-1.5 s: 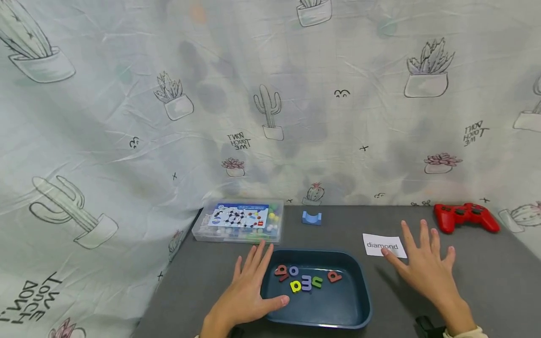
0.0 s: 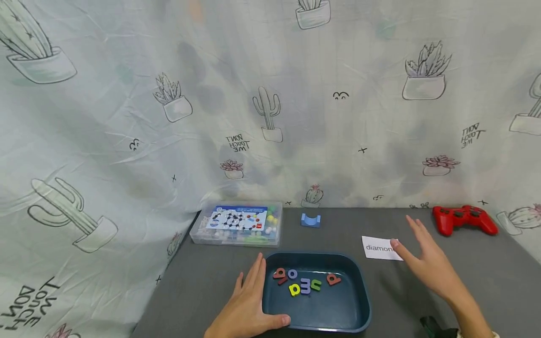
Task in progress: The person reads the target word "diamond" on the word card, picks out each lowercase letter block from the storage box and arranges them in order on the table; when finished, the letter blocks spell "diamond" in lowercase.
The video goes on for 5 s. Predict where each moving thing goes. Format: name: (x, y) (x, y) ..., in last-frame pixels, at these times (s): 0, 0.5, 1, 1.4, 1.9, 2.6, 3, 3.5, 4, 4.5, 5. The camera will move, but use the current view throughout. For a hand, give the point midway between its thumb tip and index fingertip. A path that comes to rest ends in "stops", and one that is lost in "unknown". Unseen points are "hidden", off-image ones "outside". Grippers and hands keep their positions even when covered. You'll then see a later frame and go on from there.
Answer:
red letter i block: (282, 281) (282, 281) (282, 281) (282, 281) (282, 281) (282, 281) (280, 283) (276, 287) (274, 291) (275, 295) (282, 300)
right hand: (399, 229) (360, 217) (323, 217) (302, 229) (282, 248) (270, 270) (271, 278) (270, 289) (269, 295) stops

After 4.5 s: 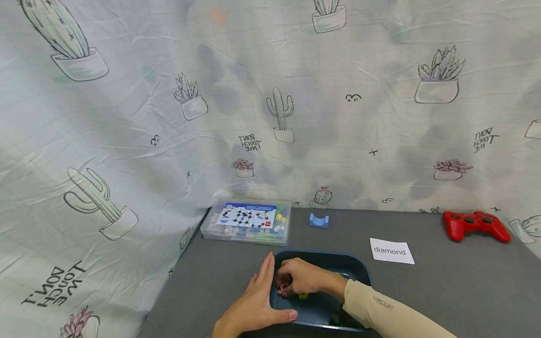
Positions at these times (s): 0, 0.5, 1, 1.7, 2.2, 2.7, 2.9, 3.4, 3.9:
red letter d block: (285, 281) (286, 281) (288, 281) (290, 276) (299, 261) (319, 255) (327, 253) (339, 255) (353, 259)
right hand: (278, 295) (280, 293) (279, 286) (282, 279) (293, 262) (315, 255) (322, 253) (334, 253) (350, 259)

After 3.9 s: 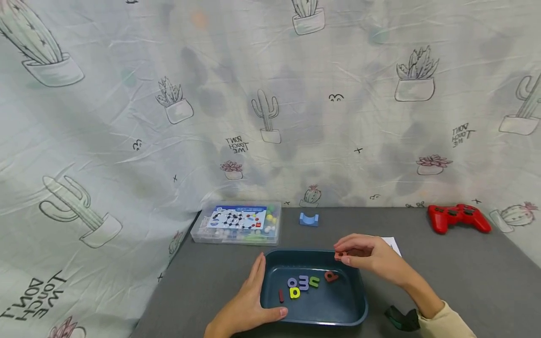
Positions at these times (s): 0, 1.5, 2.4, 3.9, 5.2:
red letter d block: (340, 255) (360, 258) (372, 256) (374, 276) (375, 278)
right hand: (337, 256) (361, 257) (366, 258) (370, 280) (376, 267)

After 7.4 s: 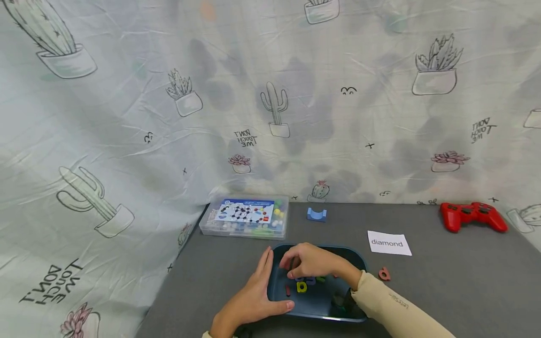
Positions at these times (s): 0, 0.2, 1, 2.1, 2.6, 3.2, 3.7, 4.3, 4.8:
red letter i block: (287, 290) (287, 290) (286, 289) (303, 263) (324, 244) (361, 241) (370, 244) (391, 261) (395, 271)
right hand: (282, 276) (284, 283) (286, 291) (297, 264) (314, 250) (355, 242) (367, 247) (388, 267) (392, 278)

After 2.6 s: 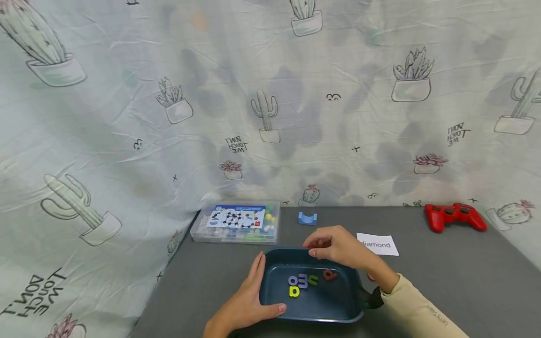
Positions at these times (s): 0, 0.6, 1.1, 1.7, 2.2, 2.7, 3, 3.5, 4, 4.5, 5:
red letter i block: (314, 247) (350, 244) (359, 246) (379, 262) (383, 272) stops
right hand: (304, 253) (344, 245) (356, 249) (377, 268) (380, 279) (375, 278) (374, 279) (375, 276) (381, 279) stops

